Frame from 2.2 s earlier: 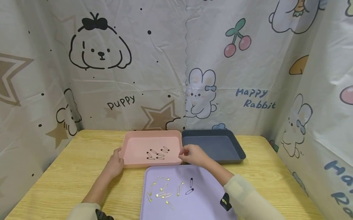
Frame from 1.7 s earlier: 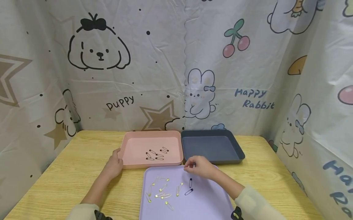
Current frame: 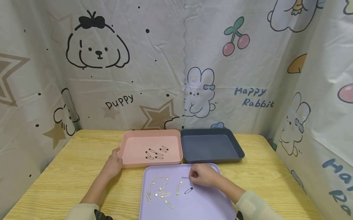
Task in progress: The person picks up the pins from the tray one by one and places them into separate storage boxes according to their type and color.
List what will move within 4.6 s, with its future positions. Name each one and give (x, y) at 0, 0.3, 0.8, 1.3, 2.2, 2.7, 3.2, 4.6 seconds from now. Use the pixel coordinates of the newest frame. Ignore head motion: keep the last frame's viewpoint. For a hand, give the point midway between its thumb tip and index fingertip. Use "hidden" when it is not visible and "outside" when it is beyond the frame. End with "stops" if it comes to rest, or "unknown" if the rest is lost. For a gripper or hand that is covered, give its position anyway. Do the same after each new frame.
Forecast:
black safety pin: (186, 178) (187, 175) (188, 165) (183, 154) (168, 144) (161, 141) (158, 142) (154, 148)
right hand: (191, 176) (192, 174) (192, 164) (187, 154) (173, 145) (166, 144) (162, 144) (160, 145)

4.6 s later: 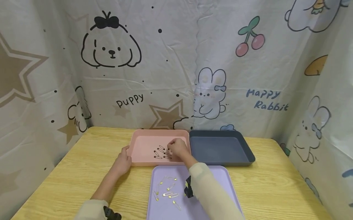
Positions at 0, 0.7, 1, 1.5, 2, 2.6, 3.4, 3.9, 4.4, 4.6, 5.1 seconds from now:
black safety pin: (197, 192) (197, 192) (197, 192) (197, 192) (197, 192) (197, 192) (196, 192) (196, 192) (198, 176) (197, 170) (194, 156)
right hand: (169, 145) (173, 144) (176, 145) (183, 148) (190, 158) (201, 180) (200, 189) (201, 189) (202, 175) (201, 169) (198, 157)

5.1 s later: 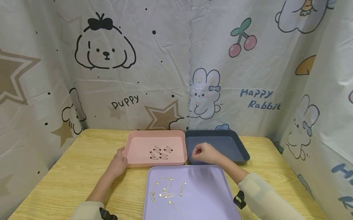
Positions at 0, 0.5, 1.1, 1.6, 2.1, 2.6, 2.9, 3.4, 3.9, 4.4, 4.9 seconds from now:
black safety pin: (189, 156) (181, 146) (172, 141) (168, 140) (164, 142) (163, 144) stops
right hand: (193, 156) (184, 148) (177, 144) (173, 142) (170, 144) (167, 146) (166, 145) (166, 143) (169, 139) (182, 135) (202, 135)

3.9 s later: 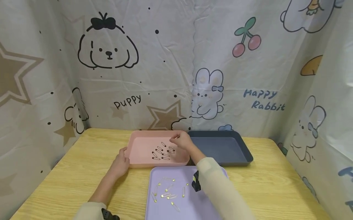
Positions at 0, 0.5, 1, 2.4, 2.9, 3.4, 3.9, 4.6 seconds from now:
left hand: (128, 151) (128, 151) (128, 151) (127, 149) (134, 153) (164, 178) (175, 202) (176, 203)
right hand: (171, 139) (184, 136) (204, 136) (245, 151) stops

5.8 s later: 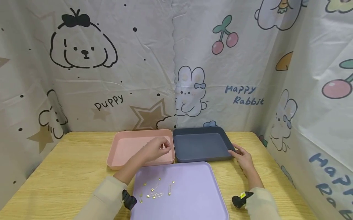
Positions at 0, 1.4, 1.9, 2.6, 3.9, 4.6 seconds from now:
gold safety pin: (172, 148) (185, 136) (186, 139) (184, 138) (185, 148) (185, 148)
left hand: (169, 149) (183, 137) (184, 140) (182, 139) (176, 144) (158, 163)

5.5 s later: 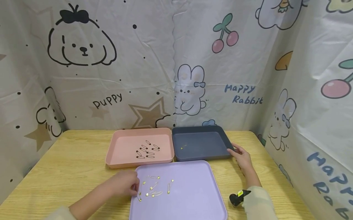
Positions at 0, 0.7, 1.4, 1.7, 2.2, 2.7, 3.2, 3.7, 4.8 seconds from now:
gold safety pin: (138, 197) (142, 195) (149, 181) (153, 169) (163, 153) (171, 141) (175, 135) (178, 133) (178, 132)
left hand: (137, 191) (137, 191) (144, 176) (147, 166) (156, 154) (165, 143) (169, 138) (174, 136) (175, 136)

